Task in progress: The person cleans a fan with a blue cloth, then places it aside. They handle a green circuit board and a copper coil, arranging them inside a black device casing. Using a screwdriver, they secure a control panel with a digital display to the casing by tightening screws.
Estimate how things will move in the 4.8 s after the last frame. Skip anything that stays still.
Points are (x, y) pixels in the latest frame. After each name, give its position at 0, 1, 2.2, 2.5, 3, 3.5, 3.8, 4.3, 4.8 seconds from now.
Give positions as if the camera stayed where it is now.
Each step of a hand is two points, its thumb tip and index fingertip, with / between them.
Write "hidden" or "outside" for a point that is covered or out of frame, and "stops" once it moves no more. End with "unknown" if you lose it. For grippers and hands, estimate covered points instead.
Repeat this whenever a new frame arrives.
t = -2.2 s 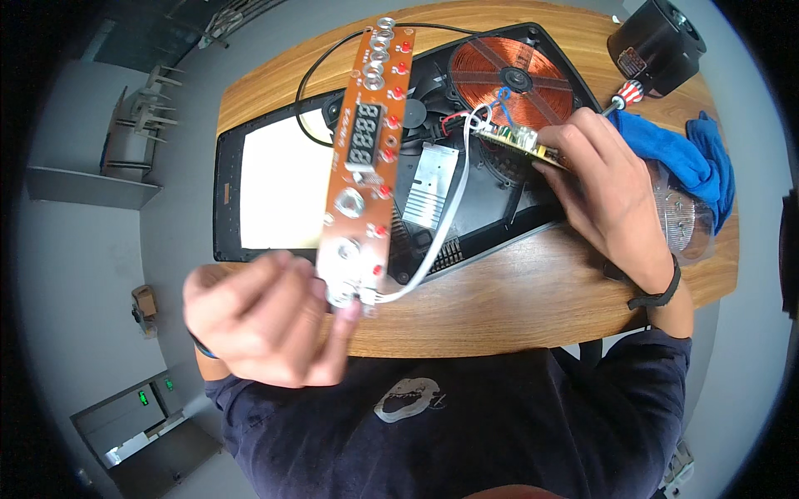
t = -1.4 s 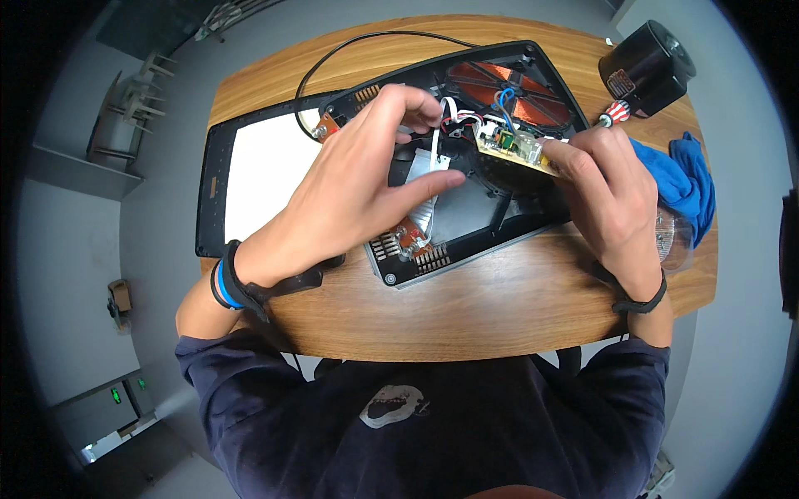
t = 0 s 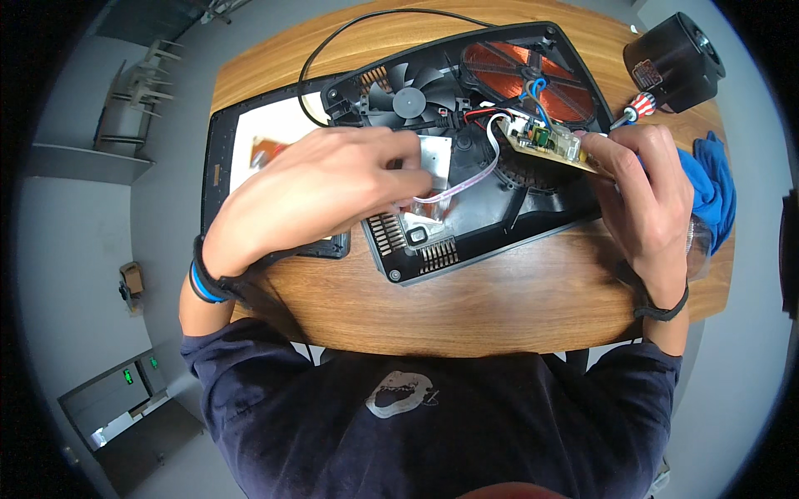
orange and green display control panel: (343, 187) (269, 159) (278, 183) (332, 227) (312, 252) stops
cream main circuit board: (552, 143) (525, 190) (507, 151) (519, 165) (521, 168) (519, 168) (517, 164) (497, 125) (435, 114)
round copper coil: (529, 80) (528, 90) (458, 63) (460, 74) (468, 77) (476, 76) (473, 72) (396, 29) (337, 86)
left hand: (385, 198)/(405, 179) (279, 145)/(251, 74) (336, 243)/(296, 147) (355, 271)/(357, 206) (435, 142)/(508, 85) (429, 140)/(527, 62) (435, 128)/(521, 40) (391, 106)/outside (359, 149)/(322, 32)
right hand: (593, 167)/(588, 137) (557, 216)/(533, 182) (542, 173)/(521, 161) (560, 184)/(540, 171) (569, 184)/(548, 169) (567, 188)/(560, 178) (566, 182)/(555, 172) (559, 154)/(539, 135) (488, 111)/(469, 103)

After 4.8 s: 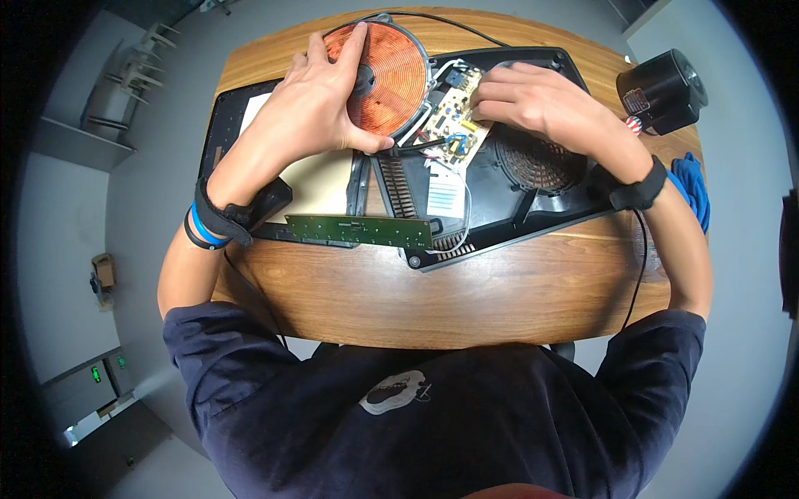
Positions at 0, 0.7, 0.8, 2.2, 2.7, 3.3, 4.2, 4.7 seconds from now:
orange and green display control panel: (358, 231) (358, 231) (361, 233) (587, 124) (591, 129) (641, 130) (603, 111) (579, 121)
cream main circuit board: (454, 119) (464, 120) (464, 120) (464, 120) (496, 154) (505, 150) (486, 131) (485, 133)
round copper coil: (366, 80) (363, 94) (365, 90) (409, 128) (410, 146) (410, 146) (402, 154) (417, 170)
left hand: (376, 143)/(356, 26) (380, 148)/(357, 43) (381, 149)/(358, 42) (422, 159)/(430, 62) (453, 173)/(506, 160) (473, 164)/(516, 159) (477, 165)/(499, 125) (483, 188)/(500, 143)
right hand: (502, 121)/(485, 112) (436, 245)/(427, 208) (418, 248)/(413, 227) (596, 166)/(601, 146) (598, 163)/(597, 128) (652, 157)/(636, 131) (624, 170)/(616, 127) (596, 195)/(585, 149)

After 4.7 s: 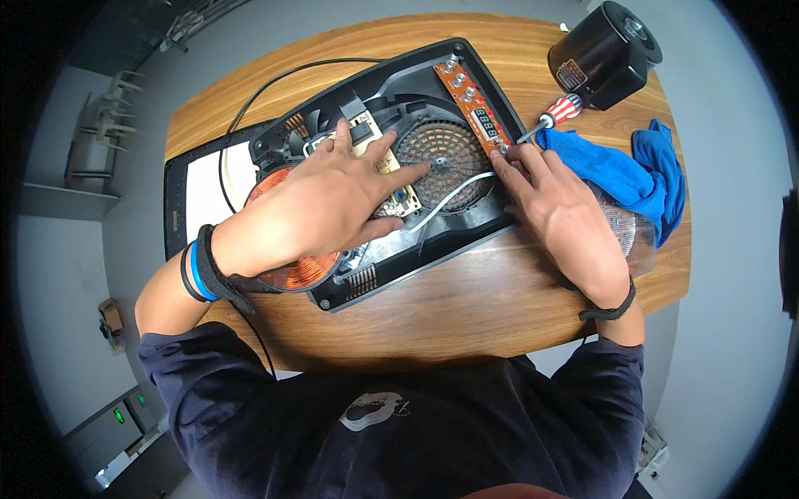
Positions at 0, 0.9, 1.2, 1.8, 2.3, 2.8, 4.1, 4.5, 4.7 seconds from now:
orange and green display control panel: (484, 121) (485, 161) (484, 168) (484, 175) (499, 182) (506, 126) (490, 187) (507, 159) (496, 165)
cream main circuit board: (378, 162) (350, 174) (352, 146) stops
round copper coil: (293, 231) (270, 195) stops
black device casing: (397, 172) (385, 183) (389, 183) stops
left hand: (391, 217)/(405, 164) (345, 232)/(374, 196) (393, 223)/(433, 170) (438, 218)/(458, 201) (390, 216)/(411, 213) (385, 157)/(390, 150) (377, 195)/(419, 162) (410, 271)/(452, 243) (404, 288)/(439, 254)
right hand: (525, 198)/(500, 150) (504, 247)/(503, 222) (491, 257)/(488, 229) (520, 198)/(480, 168) (532, 180)/(520, 161) (538, 154)/(534, 115) (524, 232)/(500, 167) (553, 151)/(528, 127) (543, 145)/(518, 124)

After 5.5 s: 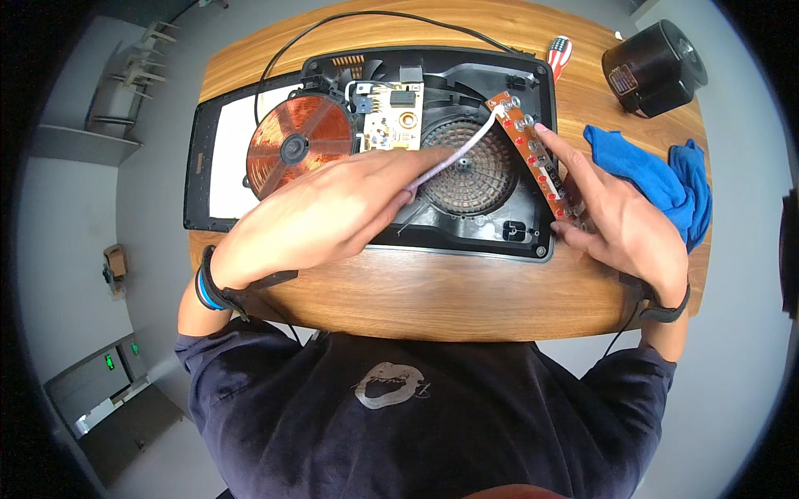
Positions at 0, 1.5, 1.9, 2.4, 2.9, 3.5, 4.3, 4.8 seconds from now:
orange and green display control panel: (541, 165) (529, 154) (528, 157) (531, 154) (527, 150) stops
cream main circuit board: (391, 122) (393, 129) (390, 130) (362, 91) (372, 70) stops
left hand: (408, 199)/(449, 149) (379, 189)/(427, 126) (350, 191)/(397, 135) (365, 145)/(376, 82) (422, 135)/(455, 66) (475, 151)/(516, 114) (481, 127)/(522, 103) (491, 126)/(525, 107)
right hand: (570, 229)/(542, 135) (521, 194)/(519, 140) (520, 194)/(520, 141) (517, 188)/(525, 135) (511, 183)/(519, 134) (510, 188)/(520, 137) (511, 185)/(520, 136) (514, 213)/(524, 148)

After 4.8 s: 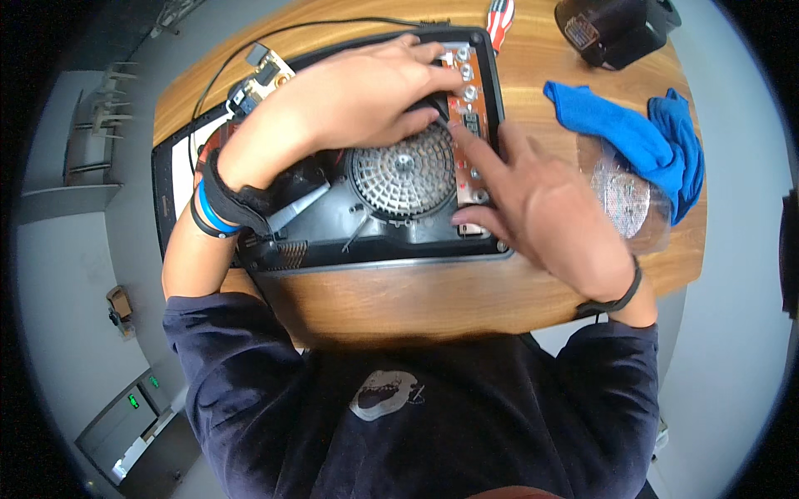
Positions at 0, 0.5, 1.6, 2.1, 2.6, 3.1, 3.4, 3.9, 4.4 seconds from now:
left hand: (425, 114)/(461, 82) (421, 127)/(455, 81) (412, 269)/(457, 220) (415, 256)/(462, 220) (402, 239)/(456, 217) (405, 232)/(461, 208) (411, 238)/(468, 210) (402, 242)/(469, 210) (425, 257)/(477, 215)
right hand: (464, 209)/(464, 133) (504, 195)/(469, 155) (502, 197)/(484, 151) (631, 206)/(633, 173) (623, 194)/(627, 187) (625, 211)/(630, 204) (627, 217)/(632, 206) (627, 220)/(630, 211) (587, 209)/(588, 195)

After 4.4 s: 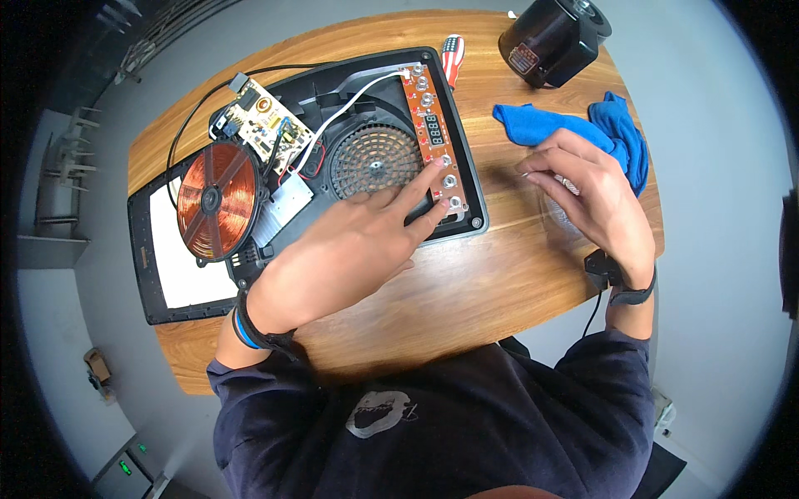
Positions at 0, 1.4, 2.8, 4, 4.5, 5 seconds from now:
red and white screwdriver: (452, 59) (476, 94) (500, 155) (475, 185) stops
small screw: (523, 176) (381, 164) (404, 192) hidden hidden hidden
left hand: (399, 251)/(441, 204) (373, 177)/(370, 158) (394, 198)/(392, 192) (409, 223)/(427, 207) stops
right hand: (536, 180)/(534, 167) (495, 92)/(475, 74) (503, 183)/(494, 154) (573, 207)/(580, 200) (562, 228)/(567, 219) (574, 191)/(579, 180)

